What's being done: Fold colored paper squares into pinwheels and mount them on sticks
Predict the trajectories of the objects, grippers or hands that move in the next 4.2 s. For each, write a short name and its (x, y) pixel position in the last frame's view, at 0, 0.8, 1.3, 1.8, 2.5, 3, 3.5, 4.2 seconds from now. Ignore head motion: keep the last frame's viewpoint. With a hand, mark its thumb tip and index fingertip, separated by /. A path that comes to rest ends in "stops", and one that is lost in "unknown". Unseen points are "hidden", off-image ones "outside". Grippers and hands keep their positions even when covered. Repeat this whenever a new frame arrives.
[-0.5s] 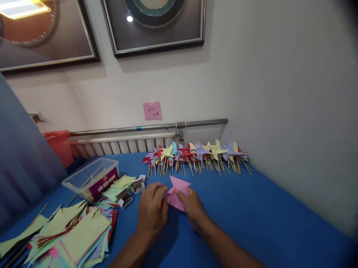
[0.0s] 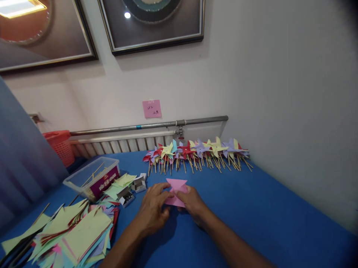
pink paper pinwheel: (177, 191) (175, 193) (176, 198) (175, 199) (172, 192) (171, 193) (171, 198) (170, 197)
left hand: (163, 207)/(175, 196) (167, 201)/(173, 201) (168, 200)/(170, 203) (167, 199)/(169, 202) (169, 197)/(166, 194) (169, 196)/(165, 199) (167, 197)/(165, 199) (168, 199)/(169, 200)
right hand: (173, 190)/(173, 190) (170, 196)/(167, 195) (171, 197)/(169, 200) (172, 201)/(170, 203) (169, 196)/(167, 197) (171, 194)/(168, 192) unknown

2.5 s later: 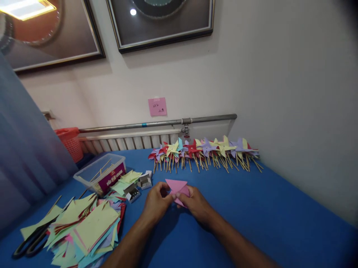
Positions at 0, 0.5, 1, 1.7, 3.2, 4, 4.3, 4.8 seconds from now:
pink paper pinwheel: (178, 191) (177, 191) (177, 196) (176, 195) (178, 195) (169, 188) (168, 190) (172, 192)
left hand: (175, 195)/(172, 192) (175, 194)/(171, 197) (173, 195)/(171, 197) (174, 197)/(175, 198) (179, 193)/(173, 198) (165, 186)/(161, 189) (165, 189)/(161, 191) (171, 190)/(165, 194)

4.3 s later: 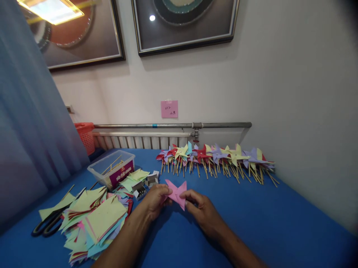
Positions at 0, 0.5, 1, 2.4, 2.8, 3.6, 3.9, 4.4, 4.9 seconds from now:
pink paper pinwheel: (177, 193) (180, 195) (183, 197) (186, 196) stops
left hand: (174, 191)/(169, 193) (180, 193)/(173, 197) (184, 197)/(179, 200) (186, 196)/(181, 199) (186, 194)/(180, 198) (182, 193)/(179, 195) (146, 184)/(147, 187) (136, 186)/(138, 188) (139, 186)/(140, 190)
right hand: (185, 201)/(180, 201) (184, 194)/(184, 199) (183, 194)/(185, 189) (182, 195)/(180, 194) (182, 194)/(181, 192) (184, 193)/(181, 193) (187, 191)/(185, 191) (185, 192)/(184, 193) (184, 192)/(184, 194)

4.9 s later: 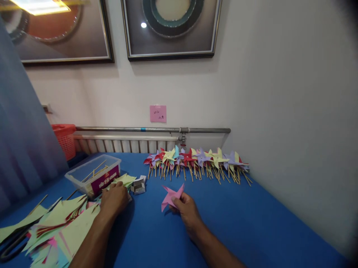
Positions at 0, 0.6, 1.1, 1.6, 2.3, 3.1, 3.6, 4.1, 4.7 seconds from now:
left hand: (125, 192)/(126, 196) (128, 193)/(128, 197) (128, 193)/(129, 196) (128, 186)/(128, 191) (167, 198)/(166, 204) (165, 203)/(170, 206) (169, 203)/(168, 203) (166, 201)/(167, 203) (165, 200)/(164, 204)

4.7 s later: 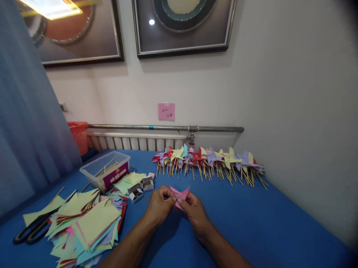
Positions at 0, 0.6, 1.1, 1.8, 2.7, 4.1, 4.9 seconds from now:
left hand: (175, 199)/(173, 202) (174, 200)/(173, 202) (179, 200)/(176, 195) (176, 201)/(175, 199) (177, 201)/(174, 201) (175, 195)/(173, 195) (111, 154)/(111, 154)
right hand: (176, 197)/(174, 193) (174, 198)/(174, 195) (176, 197)/(179, 198) stops

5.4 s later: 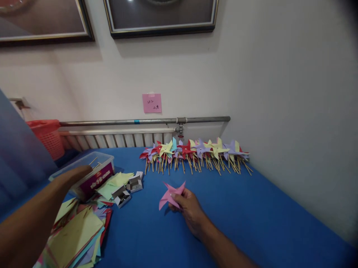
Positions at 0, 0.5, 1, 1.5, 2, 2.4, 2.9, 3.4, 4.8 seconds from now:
thin wooden stick: hidden hidden (147, 189) (159, 189) (165, 196) hidden hidden hidden hidden

